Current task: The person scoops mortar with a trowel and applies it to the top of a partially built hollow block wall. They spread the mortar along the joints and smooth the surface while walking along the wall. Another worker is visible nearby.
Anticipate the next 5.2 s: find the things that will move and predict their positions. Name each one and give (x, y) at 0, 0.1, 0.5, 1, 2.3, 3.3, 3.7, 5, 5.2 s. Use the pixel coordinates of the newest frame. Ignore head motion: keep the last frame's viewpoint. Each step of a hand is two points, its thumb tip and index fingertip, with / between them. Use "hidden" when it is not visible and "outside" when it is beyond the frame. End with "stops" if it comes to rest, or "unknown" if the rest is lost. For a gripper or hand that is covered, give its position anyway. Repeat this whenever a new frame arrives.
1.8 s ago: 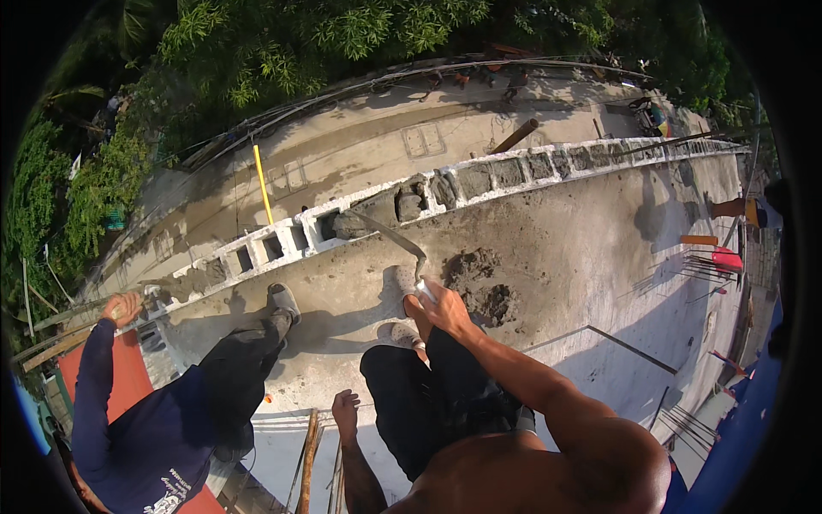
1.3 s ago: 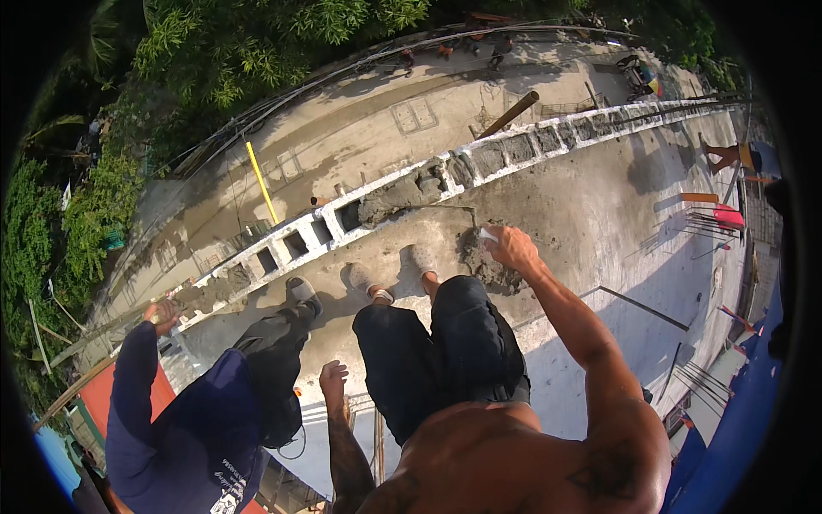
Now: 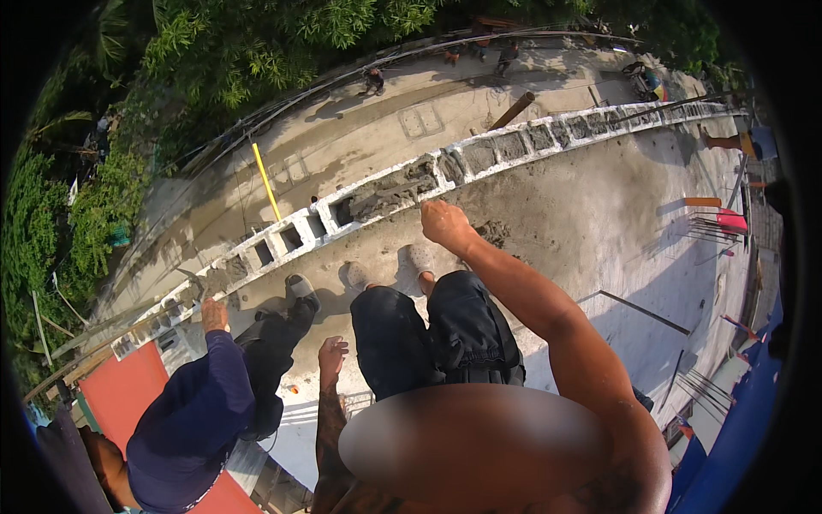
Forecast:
metal trowel with white handle: (405, 194) (409, 195) (437, 191) (421, 192) (406, 202) (380, 216) (389, 227) (523, 298) (532, 324)
left hand: (337, 347)/(341, 339) (335, 347)/(340, 338) (339, 365)/(341, 354) (340, 358)/(342, 351) (341, 375)/(344, 367) (345, 383)/(347, 374) (347, 385)/(351, 375) (452, 373)/(454, 371) (447, 372)/(450, 371)
right hand: (436, 217)/(436, 217) (441, 217)/(442, 216) (456, 230)/(459, 217) (451, 233)/(445, 213) (425, 230)/(420, 236) (364, 259)/(374, 244) (421, 265)/(419, 246) (518, 317)/(515, 322) (529, 334)/(521, 339)

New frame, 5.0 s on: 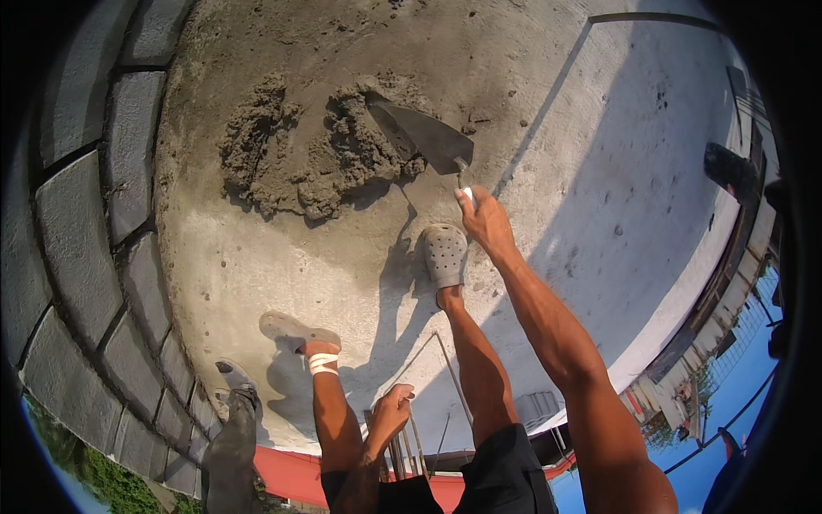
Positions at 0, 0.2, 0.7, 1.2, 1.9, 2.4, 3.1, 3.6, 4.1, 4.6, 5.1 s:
metal trowel with white handle: (443, 148) (512, 174) (397, 149) (271, 290) (67, 440) (70, 461) (66, 437) (82, 460) (87, 438) (408, 270) (514, 200)
left hand: (406, 398)/(410, 388) (399, 399)/(406, 389) (404, 393)/(409, 383) (385, 412)/(387, 398) (290, 458)/(281, 450) (278, 459)/(268, 454) (307, 457)/(301, 451) (296, 467)/(287, 458) (302, 482)/(297, 472) (393, 450)/(392, 440) (441, 379)/(442, 366)
right hand: (463, 198)/(470, 203) (519, 202)/(511, 220) (421, 150)/(423, 177) (269, 298)/(344, 317) (62, 443)/(53, 428) unknown

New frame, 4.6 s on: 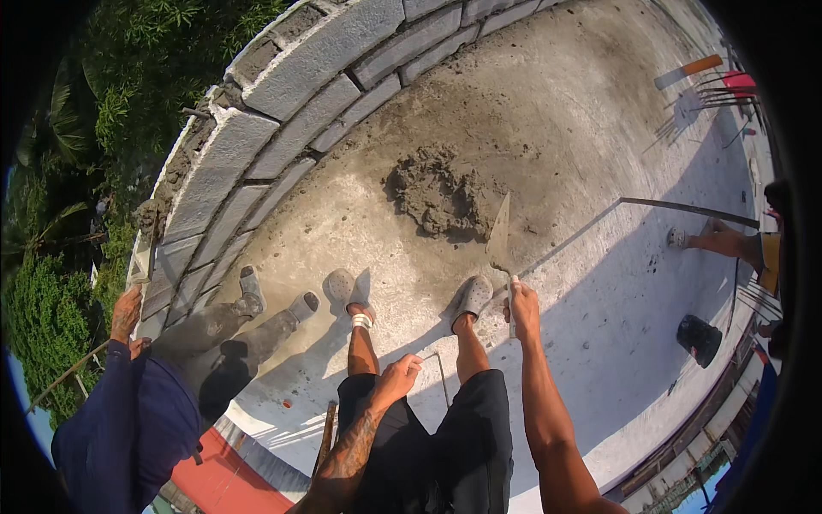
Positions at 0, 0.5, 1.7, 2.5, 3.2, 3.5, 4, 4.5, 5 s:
metal trowel with white handle: (500, 249) (529, 284) (466, 203) (385, 205) (139, 230) (227, 155) (512, 174) (467, 191) (466, 208)
left hand: (416, 370)/(418, 363) (454, 351)/(458, 345) (451, 341)/(457, 332) (412, 351)/(409, 344) (355, 380)/(351, 372) (357, 376)/(355, 368) (434, 335)/(438, 325) (447, 335)/(451, 325) (448, 336)/(454, 327)
right hand: (514, 278)/(505, 292) (523, 306)/(522, 312) (467, 225)/(471, 234) (408, 207)/(429, 204) (156, 216)/(158, 205) (268, 194)/(272, 178) (513, 205)/(520, 206) (484, 216)/(486, 207) (472, 241)/(478, 238)

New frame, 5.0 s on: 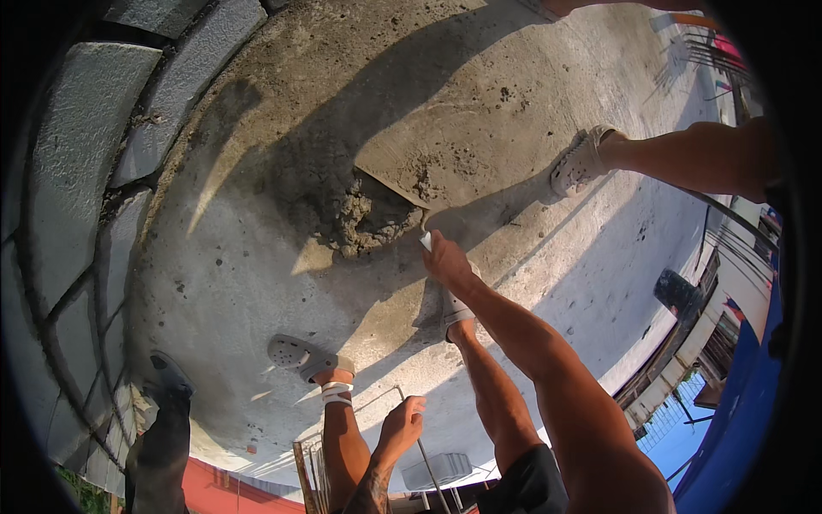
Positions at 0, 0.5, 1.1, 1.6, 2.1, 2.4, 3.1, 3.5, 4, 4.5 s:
metal trowel with white handle: (408, 197) (400, 227) (380, 236) (407, 245) (99, 412) hidden (209, 496) (391, 323) (425, 271) (412, 231)
left hand: (416, 415)/(421, 400) (419, 413)/(426, 399) (415, 406)/(423, 392) (414, 400)/(417, 389) (359, 422)/(359, 411) (315, 454)/(314, 444) (329, 472)/(328, 466) (328, 482)/(327, 478) (329, 490)/(328, 483) (357, 473)/(355, 465)
right hand: (425, 251)/(432, 243) (386, 277)/(396, 273) (377, 258)/(383, 269) (420, 272)/(430, 276) (129, 456)/(136, 452) unknown

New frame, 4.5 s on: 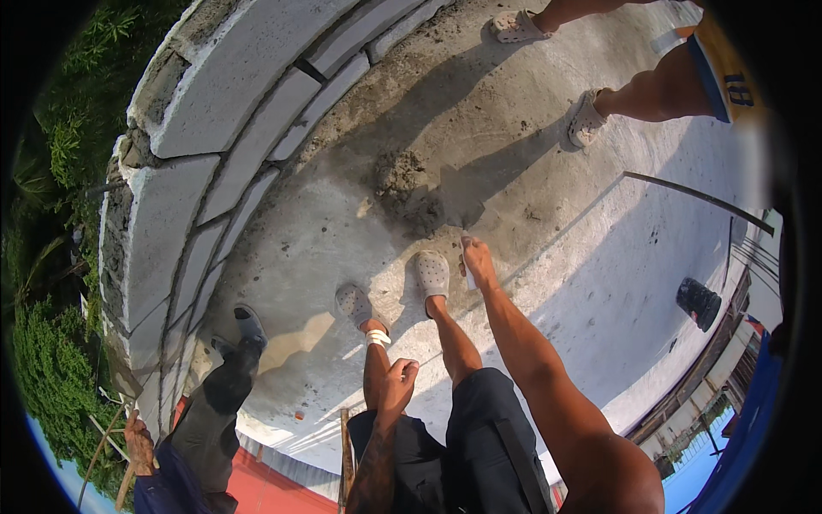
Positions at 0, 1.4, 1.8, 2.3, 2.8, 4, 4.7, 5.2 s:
metal trowel with white handle: (462, 209) (384, 248) (375, 281) (370, 253) (403, 274) (285, 200) (296, 177) (272, 200)
left hand: (416, 366)/(414, 365) (318, 386)/(316, 380) (281, 391)/(276, 382) (271, 380)/(267, 371) (281, 380)/(278, 373) (272, 381)/(265, 375) (262, 384)/(260, 376) (264, 381)/(262, 374)
right hand: (465, 236)/(461, 250) (367, 283)/(363, 277) (325, 278)/(345, 274) (352, 276)/(350, 277) (394, 285)/(387, 292) (263, 228)/(281, 223) (274, 194)/(277, 195) (252, 233)/(255, 227)

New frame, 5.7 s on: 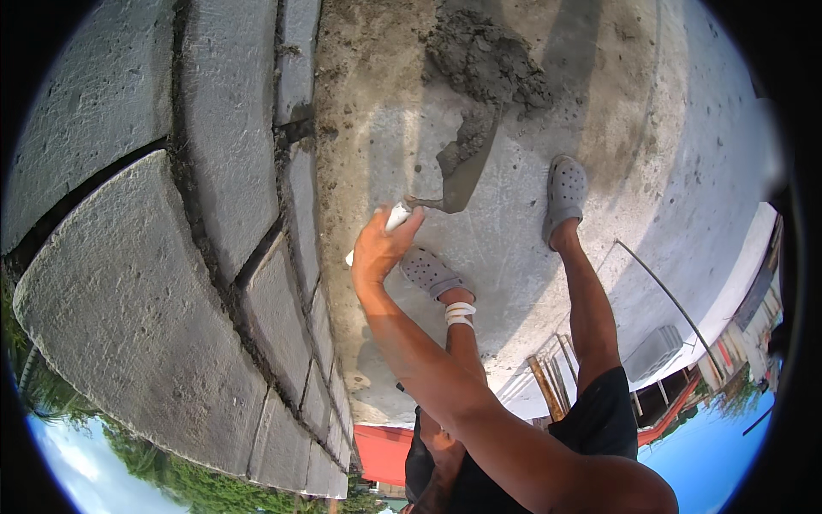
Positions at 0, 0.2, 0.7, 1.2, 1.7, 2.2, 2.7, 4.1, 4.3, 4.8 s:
metal trowel with white handle: (459, 182) (326, 153) (328, 168) (319, 113) (419, 152) (371, 180) (318, 162) (329, 152) (321, 168) (558, 78)
left hand: (452, 410)/(445, 402) (455, 410)/(449, 402) (441, 412)/(435, 404) (433, 411)/(429, 404) (441, 407)/(436, 401) (444, 407)/(439, 399) (433, 416)/(433, 408) (431, 418)/(430, 411) (432, 416)/(432, 411) (446, 401)/(443, 396)
right hand: (392, 200)/(411, 199) (302, 231)/(312, 215) (297, 197)/(295, 198) (291, 145)/(292, 148) (397, 232)/(395, 215) (317, 259)/(318, 246) (308, 223)/(313, 211) (316, 190)/(319, 199) (309, 217)/(313, 227) (564, 174)/(527, 155)

